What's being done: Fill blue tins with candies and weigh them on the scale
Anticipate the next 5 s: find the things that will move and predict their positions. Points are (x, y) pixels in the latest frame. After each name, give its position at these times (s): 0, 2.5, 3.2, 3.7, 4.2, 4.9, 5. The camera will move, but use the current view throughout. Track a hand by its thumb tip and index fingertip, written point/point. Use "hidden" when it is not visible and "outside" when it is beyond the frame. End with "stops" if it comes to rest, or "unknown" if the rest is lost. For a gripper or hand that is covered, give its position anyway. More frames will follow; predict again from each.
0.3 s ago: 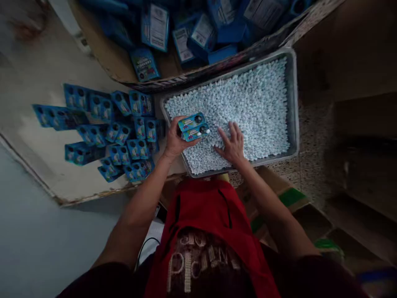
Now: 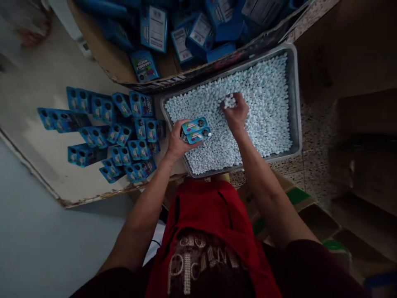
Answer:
pair of blue tins: (197, 130) (73, 175) stops
blue candy tin: hidden (152, 20) (165, 90) (187, 128) (200, 127) (203, 131) (188, 126)
blue candy tin: hidden outside (220, 98) (226, 127) (218, 132) (219, 129) (216, 125)
left hand: (202, 142)/(190, 123) (160, 33)/(147, 28) (173, 89)/(160, 87) (185, 123)/(186, 126) (196, 128)/(192, 125) (212, 144)/(201, 121) (193, 127)/(188, 117)
right hand: (218, 101)/(222, 96) (193, 17)/outside (228, 116)/(237, 102) (231, 139)/(238, 127) (211, 147)/(216, 135) (218, 139)/(218, 131) (222, 136)/(223, 124)

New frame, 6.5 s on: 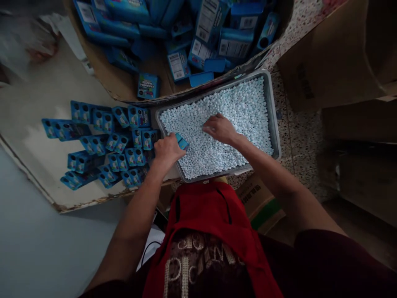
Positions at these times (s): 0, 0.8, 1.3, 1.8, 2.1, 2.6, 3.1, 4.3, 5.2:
blue candy tin: (179, 138) (203, 127) (193, 141) (192, 136) (190, 134) (183, 140) (197, 132) (190, 134) (184, 135)
blue candy tin: (182, 144) (206, 134) (195, 150) (194, 146) (192, 144) (185, 148) (199, 138) (193, 144) (186, 144)
left hand: (183, 151)/(175, 141) (206, 141)/(199, 127) (201, 149)/(191, 137) (194, 146)/(189, 131) (197, 149)/(189, 132) (186, 154)/(178, 139) (198, 144)/(193, 134) (198, 145)/(190, 131) (187, 148)/(180, 132)
right hand: (203, 126)/(205, 124) (213, 117)/(208, 119) (218, 127)/(210, 130) (216, 129)/(203, 130) (209, 133)/(198, 134) (185, 127)/(184, 122) (201, 127)/(202, 128) (209, 141)/(198, 139) (203, 126)/(197, 130)

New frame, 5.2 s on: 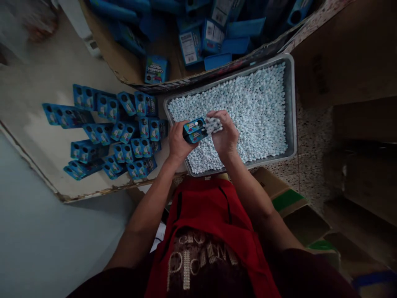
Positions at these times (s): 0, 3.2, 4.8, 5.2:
blue candy tin: (194, 126) (160, 157) stops
blue candy tin: (197, 136) (168, 158) stops
blue candy tin: (156, 70) (171, 139) (207, 154) (206, 156)
blue candy tin: hidden (201, 134) (215, 162) (210, 164)
left hand: (196, 140)/(190, 123) (179, 145)/(174, 129) (195, 146)/(203, 155) (214, 175)/(199, 159)
right hand: (220, 114)/(211, 120) (208, 147)/(207, 135) (211, 177)/(209, 148) (202, 179)/(205, 164)

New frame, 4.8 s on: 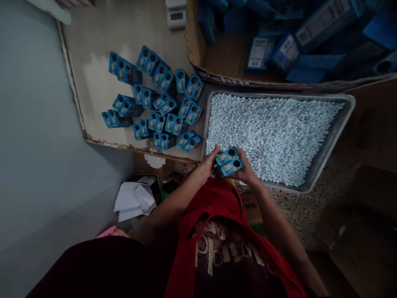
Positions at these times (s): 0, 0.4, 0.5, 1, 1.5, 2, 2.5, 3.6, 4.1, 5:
blue candy tin: (227, 156) (224, 157) (220, 159) (206, 163) (220, 142) (242, 138) (248, 134) (232, 126) (239, 121) (241, 135)
blue candy tin: (231, 166) (228, 166) (222, 168) (208, 172) (219, 151) (240, 146) (245, 143) (231, 135) (238, 128) (239, 144)
left hand: (220, 143)/(223, 155) (229, 177)/(219, 156) (227, 180)/(216, 159) (214, 177)/(203, 161) (212, 152)/(217, 141) (236, 151)/(239, 139) (247, 152)/(246, 133) (229, 142)/(226, 125) (231, 134)/(235, 121) (243, 147)/(240, 128)
right hand: (223, 177)/(230, 151) (215, 175)/(220, 163) (212, 178)/(219, 164) (222, 135)/(227, 123) (258, 147)/(266, 138) (257, 137)/(258, 128) (277, 133)/(262, 133) (261, 119)/(254, 115) (252, 118)/(243, 118) (302, 135)/(274, 127)

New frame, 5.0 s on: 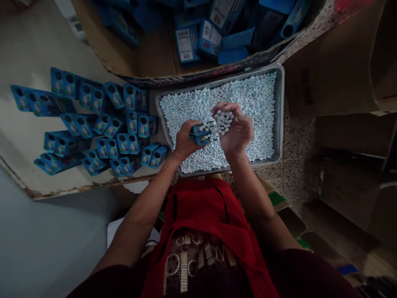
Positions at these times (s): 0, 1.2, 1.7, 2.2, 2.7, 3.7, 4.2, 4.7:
blue candy tin: (201, 130) (198, 122) (202, 126) (202, 124) (202, 127) (175, 139) (179, 137) (185, 131)
blue candy tin: (203, 139) (199, 130) (202, 136) (203, 135) (203, 139) (178, 150) (184, 147) (190, 141)
left hand: (208, 140)/(197, 123) (195, 135)/(195, 123) (213, 137)/(200, 118) (207, 138)/(196, 121) (206, 152)/(197, 126) (183, 157)/(179, 137) (195, 153)/(181, 133) (202, 146)/(185, 128)
right hand: (240, 112)/(218, 112) (207, 118)/(208, 111) (217, 111)/(205, 113) (241, 122)/(234, 119) (218, 145)/(222, 125) (214, 125)/(215, 129) (215, 118)/(211, 135) (222, 117)/(212, 136)

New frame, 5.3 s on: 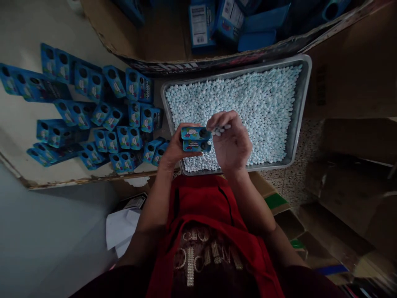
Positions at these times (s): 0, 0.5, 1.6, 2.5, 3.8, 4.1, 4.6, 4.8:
blue candy tin: (151, 150) (151, 150) (151, 150) (149, 155) (132, 162) (129, 159) (149, 156) (168, 154)
blue candy tin: (195, 133) (202, 130) hidden (54, 177) stops
blue candy tin: (196, 146) (203, 141) hidden (65, 172) stops
left hand: (203, 159)/(195, 128) (205, 145)/(198, 127) unknown
right hand: (241, 112)/(223, 129) (244, 119)/(237, 129) (180, 151)/(171, 139) (201, 130)/(208, 135) (131, 120)/(149, 141) (171, 110)/(178, 129) (184, 113)/(191, 133) (168, 119)/(180, 145)

